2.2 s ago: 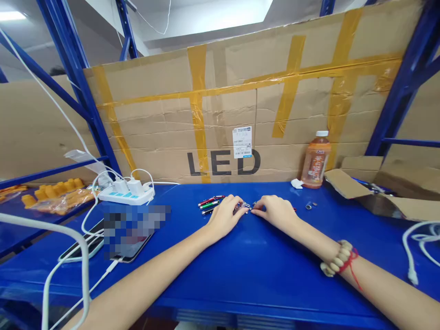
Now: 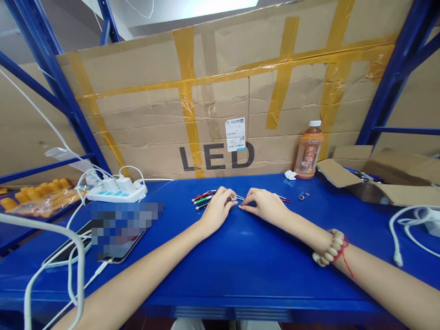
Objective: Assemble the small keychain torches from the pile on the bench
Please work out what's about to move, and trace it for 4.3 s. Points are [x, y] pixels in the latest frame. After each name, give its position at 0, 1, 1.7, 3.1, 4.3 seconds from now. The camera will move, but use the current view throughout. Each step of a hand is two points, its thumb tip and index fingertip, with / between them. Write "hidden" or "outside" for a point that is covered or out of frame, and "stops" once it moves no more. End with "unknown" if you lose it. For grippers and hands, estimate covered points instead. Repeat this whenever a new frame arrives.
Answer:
left hand: [235, 200]/[237, 201] [237, 199]/[237, 201] [236, 199]/[237, 201] [237, 199]/[236, 203] [232, 191]/[230, 202]
right hand: [242, 206]/[241, 207] [238, 197]/[236, 197] [242, 205]/[242, 200] [239, 198]/[236, 199] [245, 194]/[242, 195]

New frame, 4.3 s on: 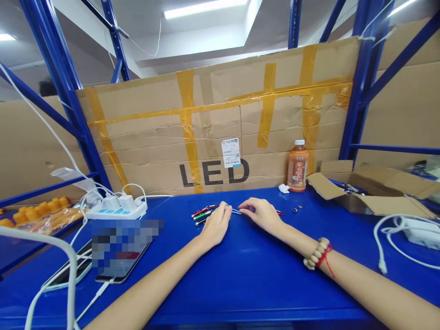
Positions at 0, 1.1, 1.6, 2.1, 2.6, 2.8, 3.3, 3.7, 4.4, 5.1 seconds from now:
dark keychain torch: [227, 208] [238, 212] [240, 214] [238, 210] [241, 216] [241, 216] [241, 215] stops
left hand: [230, 206]/[229, 217] [237, 214]/[243, 215] [239, 218]/[245, 214] [237, 213]/[245, 213] [240, 217]/[246, 219] [240, 218]/[245, 222] [239, 218]/[244, 220] [238, 215]/[243, 216] stops
right hand: [243, 209]/[240, 210] [239, 211]/[240, 212] [238, 217]/[246, 215] [241, 214]/[244, 214] [244, 214]/[246, 219] [244, 218]/[250, 221] [242, 218]/[250, 220] [240, 215]/[243, 213] stops

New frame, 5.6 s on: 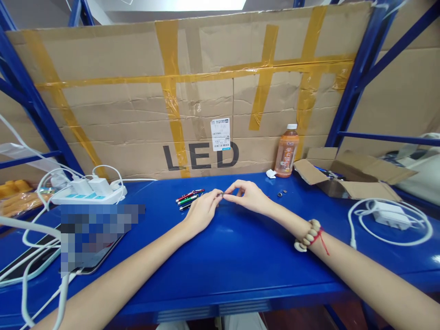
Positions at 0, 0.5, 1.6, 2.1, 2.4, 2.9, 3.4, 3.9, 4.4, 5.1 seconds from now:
dark keychain torch: [220, 196] [215, 194] [211, 192] [212, 199] [213, 199] [212, 195] [217, 198] [217, 196] [213, 199] [211, 202]
left hand: [221, 197]/[224, 198] [220, 195]/[219, 193] [216, 193]/[213, 198] [217, 197]/[214, 201] [219, 197]/[214, 202] [223, 198]/[216, 196] [224, 199]/[220, 209] [224, 197]/[223, 204] [215, 199]/[217, 201] [212, 200]/[217, 199]
right hand: [224, 196]/[226, 196] [245, 190]/[238, 188] [225, 201]/[226, 201] [222, 204]/[218, 201] [222, 208]/[220, 207] [226, 195]/[226, 200] [223, 195]/[215, 192] [224, 194]/[215, 192] [239, 186]/[238, 183] [262, 195]/[254, 192]

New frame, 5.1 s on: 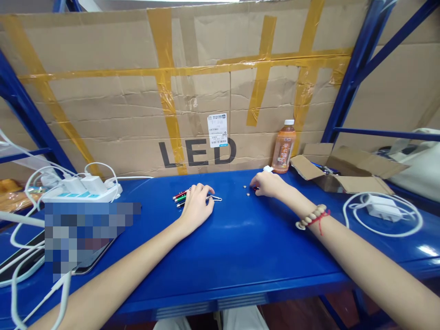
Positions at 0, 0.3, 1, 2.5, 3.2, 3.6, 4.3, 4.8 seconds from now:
red torch barrel: [255, 188] [255, 187] [254, 189] [250, 183] [248, 184] [250, 183] [319, 161] hidden
right hand: [259, 191]/[250, 188] [255, 192]/[251, 187] [244, 194]/[242, 189] [247, 188]/[245, 184] [244, 188]/[243, 187] [245, 187]/[246, 186] [317, 160]/[318, 159] [312, 163]/[312, 155]

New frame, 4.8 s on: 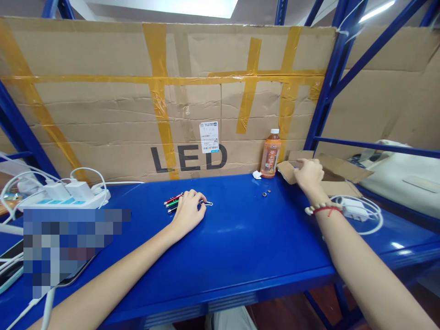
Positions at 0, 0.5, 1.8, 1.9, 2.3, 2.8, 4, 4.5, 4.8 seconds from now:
small metal torch parts: [265, 192] [265, 193] [261, 190] [261, 192] [259, 190] [256, 191] [255, 194] [253, 193] [251, 191]
right hand: [295, 169]/[295, 162] [261, 196]/[264, 193] [266, 187]/[263, 184] [266, 190]/[264, 187] [259, 186]/[257, 182] [254, 196]/[251, 189] [254, 198]/[253, 194] [251, 196]/[250, 193] [249, 195]/[248, 192]

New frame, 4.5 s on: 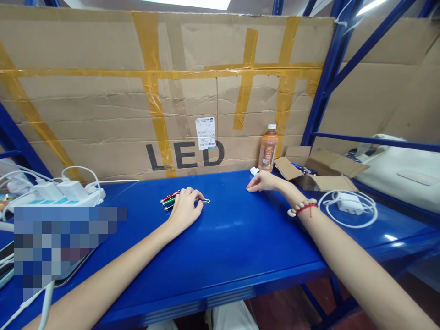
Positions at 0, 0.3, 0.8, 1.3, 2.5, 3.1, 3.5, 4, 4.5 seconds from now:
bunch of colored keychain torches: [170, 201] [170, 201] [170, 201] [170, 201] [189, 196] [200, 203] [207, 192] [232, 182] [230, 183]
small metal torch parts: [250, 189] [249, 187] [254, 174] [306, 163] hidden hidden hidden hidden hidden
left hand: [199, 200]/[203, 201] [199, 200]/[203, 201] [199, 200]/[203, 201] [199, 200]/[203, 201] [196, 198]/[188, 191] [194, 192]/[193, 178] [197, 189]/[195, 181] [198, 190]/[197, 184] [198, 190]/[198, 185]
right hand: [248, 192]/[247, 190] [246, 191]/[245, 189] [253, 177]/[252, 176] [303, 162]/[306, 158] [219, 196]/[215, 197] [202, 217]/[195, 195] [214, 196]/[207, 189] [233, 185]/[231, 181] [232, 187]/[236, 183]

